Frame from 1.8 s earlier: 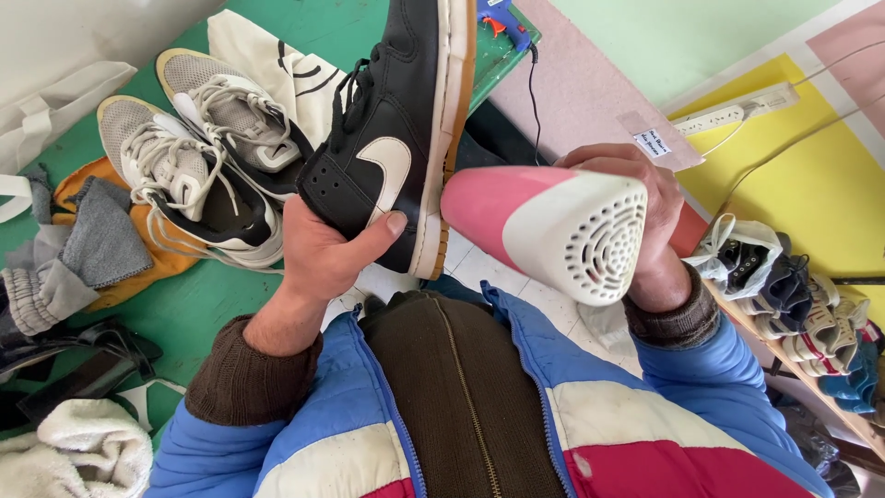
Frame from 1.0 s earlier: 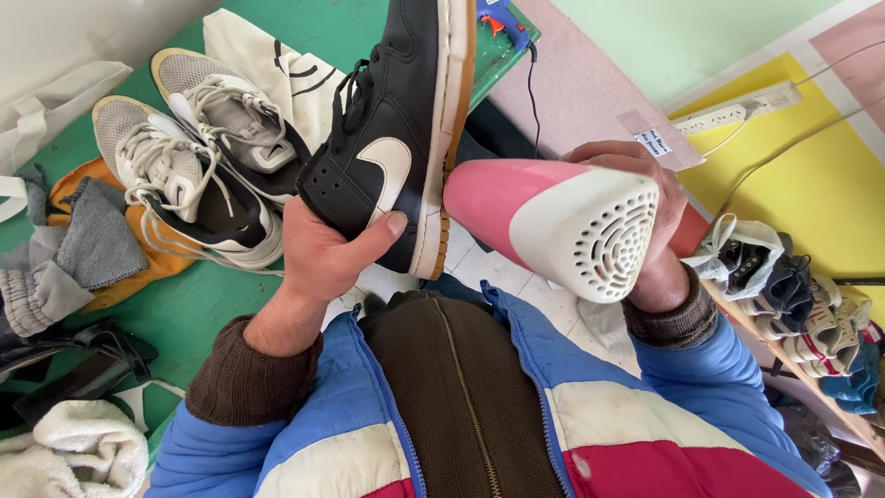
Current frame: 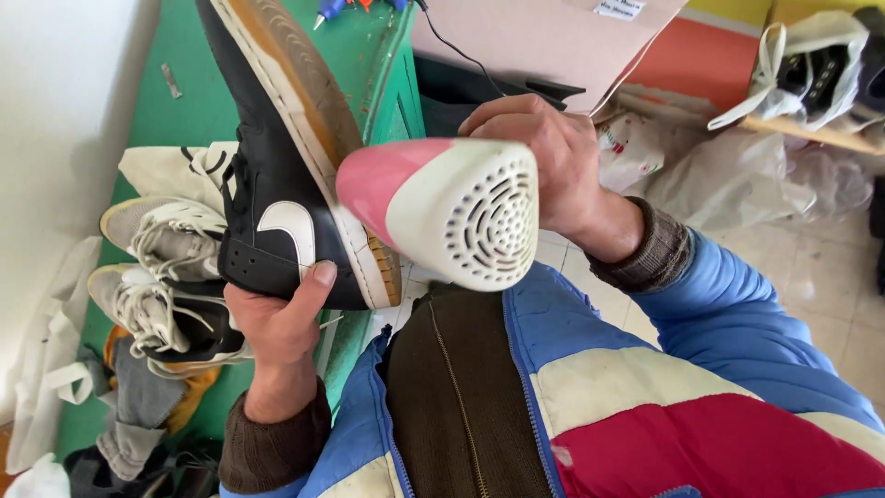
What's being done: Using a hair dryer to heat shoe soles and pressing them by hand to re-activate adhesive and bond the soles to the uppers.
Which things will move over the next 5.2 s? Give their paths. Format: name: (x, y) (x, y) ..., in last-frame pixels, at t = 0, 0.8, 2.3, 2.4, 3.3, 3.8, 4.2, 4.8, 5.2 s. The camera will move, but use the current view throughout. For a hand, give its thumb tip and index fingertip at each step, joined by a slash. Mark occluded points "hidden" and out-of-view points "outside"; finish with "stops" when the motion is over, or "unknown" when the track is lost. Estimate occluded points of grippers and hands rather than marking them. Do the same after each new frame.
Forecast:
black sneaker with white swoosh: (293, 166) (339, 81) (338, 24) (337, 22) (329, 20) (326, 20) (324, 28) (328, 42) (330, 47)
pink and white hair dryer: (442, 208) (497, 89) outside (475, 6) (487, 38) outside (458, 17) (460, 12) (463, 32)
left hand: (322, 264)/(293, 232) (366, 177)/(336, 155) (382, 100)/(348, 78) (380, 100)/(347, 77) (370, 92)/(334, 68) (367, 94)/(339, 72) (366, 99)/(337, 78) (373, 115)/(338, 91) (375, 120)/(343, 97)
right hand: (463, 166)/(477, 128) (523, 30)/(530, 10) outside outside (476, 11)/outside outside outside outside (463, 6)/outside

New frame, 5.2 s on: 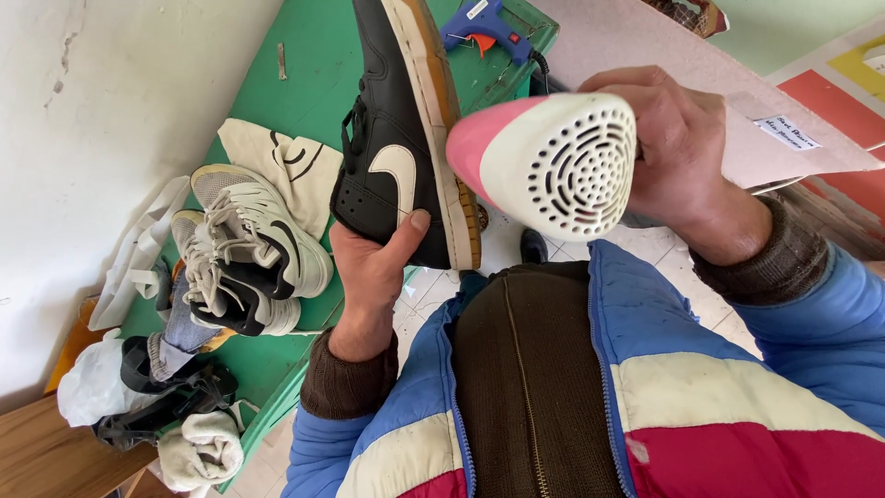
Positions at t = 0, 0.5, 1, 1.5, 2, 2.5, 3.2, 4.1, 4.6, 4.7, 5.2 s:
black sneaker with white swoosh: (407, 127) (416, 124) (413, 121) (416, 118) (412, 116) (408, 108) (410, 106) (412, 102) (410, 110) (409, 110) (407, 117)
pink and white hair dryer: (545, 162) (559, 155) (552, 144) (553, 172) (542, 127) (540, 180) (533, 122) (536, 124) (536, 115) (532, 137) (545, 193)
left hand: (423, 212)/(402, 176) (430, 210)/(414, 180) (428, 209)/(408, 173) (430, 203)/(413, 169) (425, 202)/(407, 170) (422, 194)/(405, 160) (422, 194)/(402, 160) (425, 190)/(412, 162) (422, 196)/(407, 165) stops
right hand: (558, 131)/(593, 97) (565, 136)/(611, 100) (561, 131)/(605, 83) (558, 147)/(587, 109) (551, 112)/(589, 71) (545, 165)/(565, 121) (536, 113)/(589, 58) (540, 131)/(581, 73) (541, 124)/(588, 62) (540, 134)/(583, 79) (542, 176)/(571, 126)

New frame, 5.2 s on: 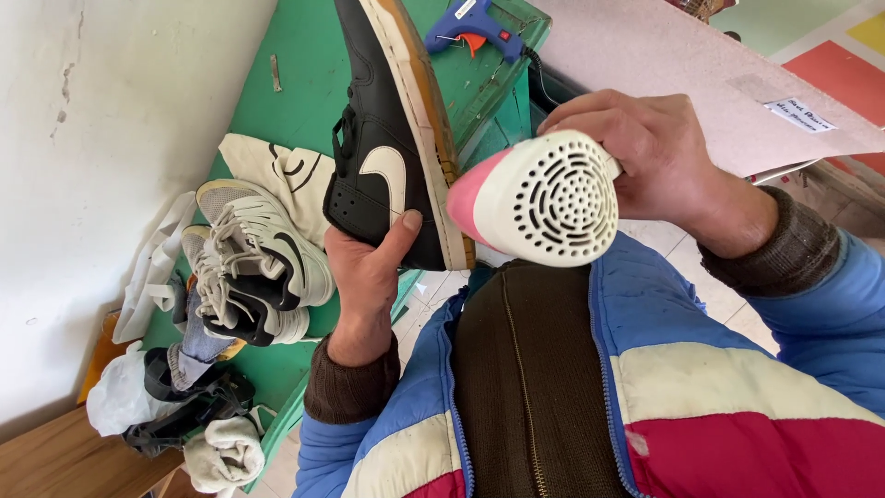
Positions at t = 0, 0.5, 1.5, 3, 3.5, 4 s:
black sneaker with white swoosh: (394, 127) (404, 134) (404, 139) (407, 143) (402, 139) (409, 131)
pink and white hair dryer: (536, 198) (533, 125) (531, 157) (535, 155) (539, 183) (535, 162)
left hand: (415, 212)/(394, 179) (422, 216)/(402, 182) (423, 222)/(401, 186) (424, 229)/(403, 192) (420, 223)/(397, 186) (427, 217)/(407, 180)
right hand: (534, 180)/(559, 129) (542, 128)/(585, 67) (538, 158)/(576, 102) (544, 137)/(583, 92) (546, 167)/(576, 126) (539, 148)/(577, 104)

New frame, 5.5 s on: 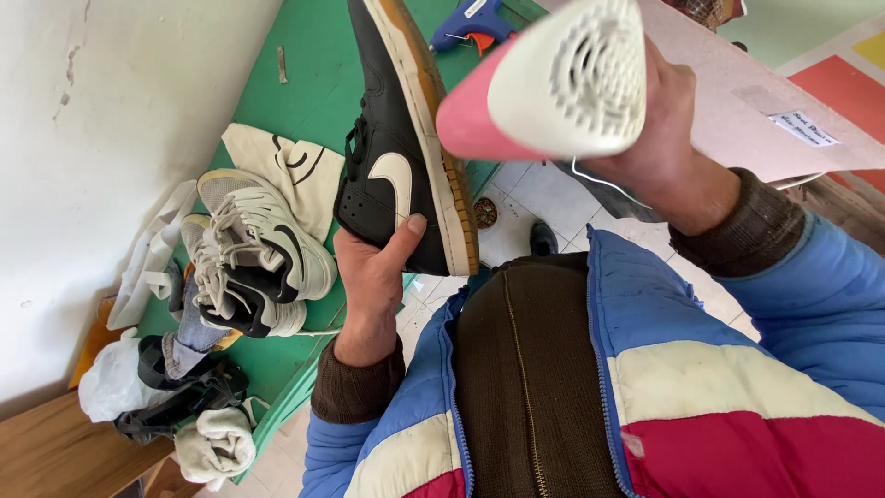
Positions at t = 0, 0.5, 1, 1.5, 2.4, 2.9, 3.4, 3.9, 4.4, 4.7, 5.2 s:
black sneaker with white swoosh: (404, 133) (353, 187) (362, 200) (433, 187) (435, 229) (428, 232) (433, 234) (426, 233) (441, 217) (452, 221) (444, 239)
pink and white hair dryer: (546, 90) (383, 54) (390, 74) (340, 134) hidden hidden hidden hidden hidden hidden hidden
left hand: (418, 216)/(400, 182) (380, 256)/(354, 225) (387, 279)/(359, 250) (449, 263)/(419, 231) (426, 304)/(333, 247) (438, 284)/(362, 240) (441, 293)/(374, 255) (428, 290)/(340, 273) (439, 294)/(399, 287) (440, 327)/(430, 299) (441, 330)/(444, 330)
right hand: (547, 96)/(583, 76) (415, 71)/(435, 46) (403, 92)/(408, 57) (487, 211)/(467, 150) (482, 252)/(464, 202) (474, 261)/(460, 217) (473, 269)/(464, 222) (469, 270)/(462, 225) (480, 266)/(474, 219) (491, 270)/(477, 224) (481, 271)/(464, 228)

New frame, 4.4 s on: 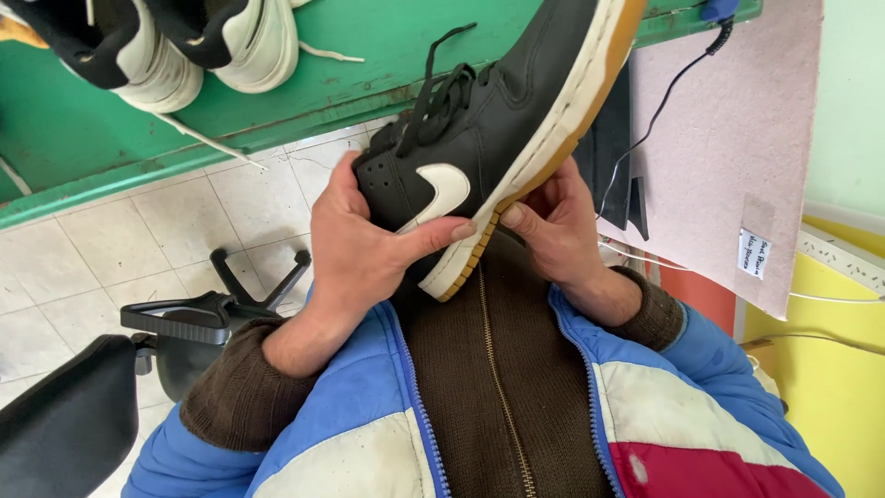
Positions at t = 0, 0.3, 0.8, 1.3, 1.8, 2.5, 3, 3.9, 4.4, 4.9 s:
black sneaker with white swoosh: (514, 127) (518, 141) (492, 154) (481, 161) (472, 161) (478, 163) (488, 169) (572, 157) (574, 159) (558, 152)
left hand: (465, 224)/(397, 170) (436, 258)/(444, 219) (424, 258)/(423, 257) (417, 250)/(399, 272) (408, 280)/(410, 270) (434, 294)/(433, 234) (449, 291)/(431, 207) (511, 263)/(378, 117) (507, 261)/(381, 118) (503, 258)/(385, 115)
right hand: (509, 213)/(526, 152) (504, 219)/(522, 158) (511, 222)/(519, 158) (512, 225)/(515, 155) (516, 227)/(515, 157) (516, 231)/(514, 160) (523, 239)/(525, 169) (534, 228)/(538, 205) (534, 229)/(533, 207) (531, 232)/(564, 192)

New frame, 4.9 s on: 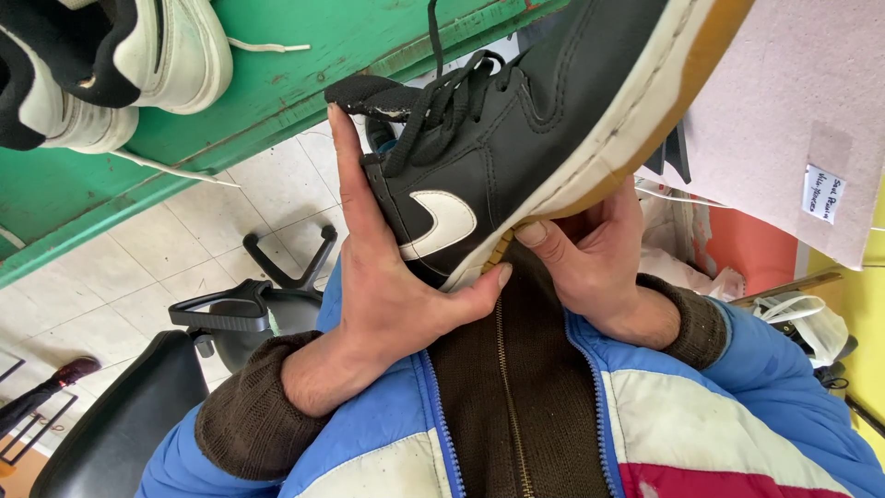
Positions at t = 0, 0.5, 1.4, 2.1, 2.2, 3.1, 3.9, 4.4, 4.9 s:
black sneaker with white swoosh: (553, 127) (534, 131) (507, 137) (494, 135) (493, 135) (491, 134) (486, 136) (488, 133) (489, 81)
left hand: (500, 264)/(328, 123) (485, 246)/(376, 145) (489, 254)/(462, 198) (482, 250)/(456, 208) (482, 250)/(455, 207) (485, 249)/(461, 200) (483, 247)/(458, 189) (483, 246)/(459, 185) (484, 237)/(469, 161)
right hand: (531, 226)/(570, 168) (528, 228)/(574, 136) (514, 223)/(541, 151) (510, 222)/(536, 147) (510, 222)/(535, 144) (511, 220)/(535, 144) (506, 216)/(529, 142) (509, 215)/(530, 135) (532, 193)/(561, 82)

